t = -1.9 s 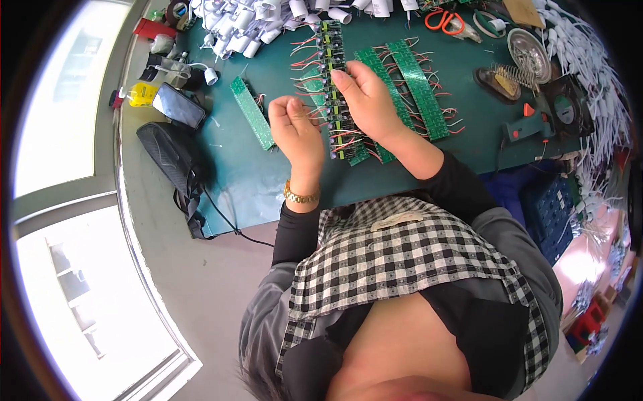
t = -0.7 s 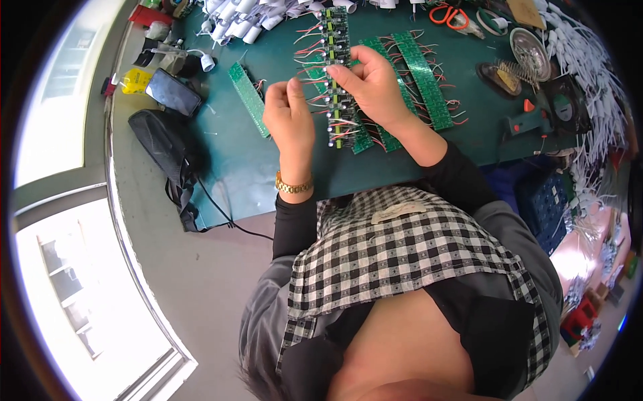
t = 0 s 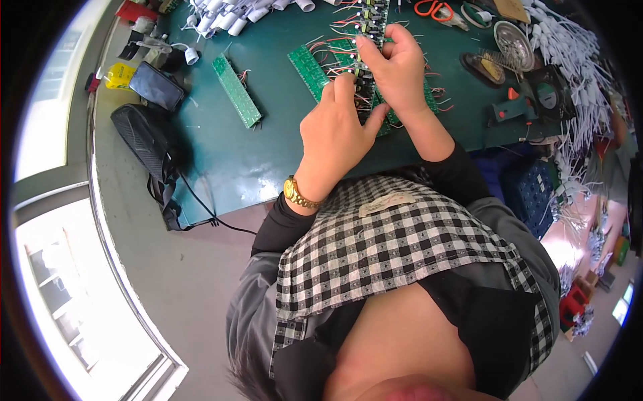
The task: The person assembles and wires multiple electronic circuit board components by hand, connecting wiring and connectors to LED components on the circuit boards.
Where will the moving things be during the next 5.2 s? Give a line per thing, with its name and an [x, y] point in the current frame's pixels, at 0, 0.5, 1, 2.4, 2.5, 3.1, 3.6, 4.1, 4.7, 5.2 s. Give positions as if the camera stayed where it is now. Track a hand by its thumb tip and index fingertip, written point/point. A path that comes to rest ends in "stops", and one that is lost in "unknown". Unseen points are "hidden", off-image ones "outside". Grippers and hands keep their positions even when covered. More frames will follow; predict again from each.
long green circuit board with red and white wires: [370, 55] [373, 65] [374, 62] [363, 80] [361, 82] [347, 81] [283, 103] [286, 100] [280, 93] [280, 93]
long green circuit board with red and white wires: [237, 91] [237, 91] [237, 91] [237, 91] [237, 91] [237, 91] [237, 91] [237, 91] [231, 77] [310, 65]
left hand: [380, 109]/[351, 79] [338, 93]/[339, 88] [316, 87]/[324, 92] [325, 54]/[325, 60] [299, 53]/[307, 59] [362, 84]/[328, 58] [274, 76]/[273, 71] [307, 92]/[285, 72] [225, 78]/[232, 65] [303, 60]/[310, 53]
right hand: [356, 40]/[367, 42] [365, 45]/[369, 46] [383, 45]/[379, 42] [377, 82]/[372, 78] [380, 79]/[375, 75] [347, 107]/[358, 89] [316, 144]/[311, 136] [342, 130]/[338, 126] [349, 124]/[345, 120] [304, 64]/[297, 56]

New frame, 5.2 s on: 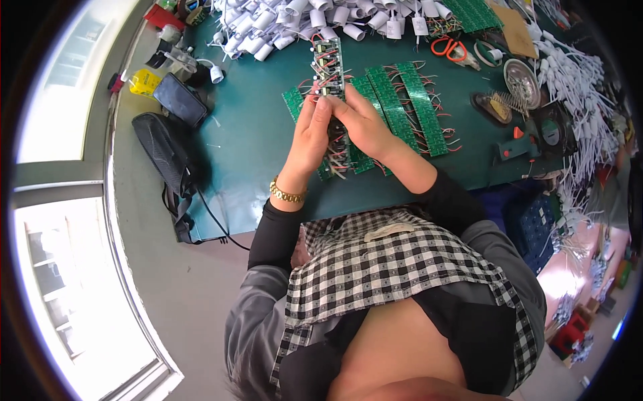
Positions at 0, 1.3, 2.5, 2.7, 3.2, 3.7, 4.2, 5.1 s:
long green circuit board with red and white wires: [332, 103] [305, 172] [378, 153] [387, 159] [399, 164] [404, 158] [379, 178] [388, 155]
left hand: [326, 99]/[333, 91] [296, 92]/[303, 91] [366, 85]/[349, 60] [377, 97]/[372, 86] [334, 91]/[335, 100] [369, 101]/[341, 73] [322, 89]/[339, 107] [372, 143]/[369, 140]
right hand: [327, 102]/[320, 92] [335, 160]/[323, 123] [373, 123]/[368, 118] [383, 129]/[376, 122] [397, 137]/[379, 126] [397, 129]/[386, 122] [369, 150]/[381, 147] [393, 115]/[388, 109]

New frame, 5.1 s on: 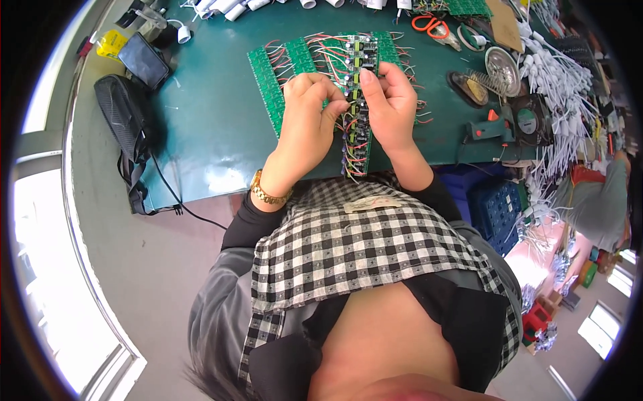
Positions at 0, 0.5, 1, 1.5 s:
long green circuit board with red and white wires: [360, 103] [367, 100] [381, 101] [400, 95]
left hand: [340, 103]/[337, 98] [347, 91]/[330, 74] [354, 89]/[350, 103] [358, 97]/[348, 100]
right hand: [366, 74]/[361, 68] [375, 64]/[371, 54] [399, 67]/[394, 54] [423, 60]/[424, 54]

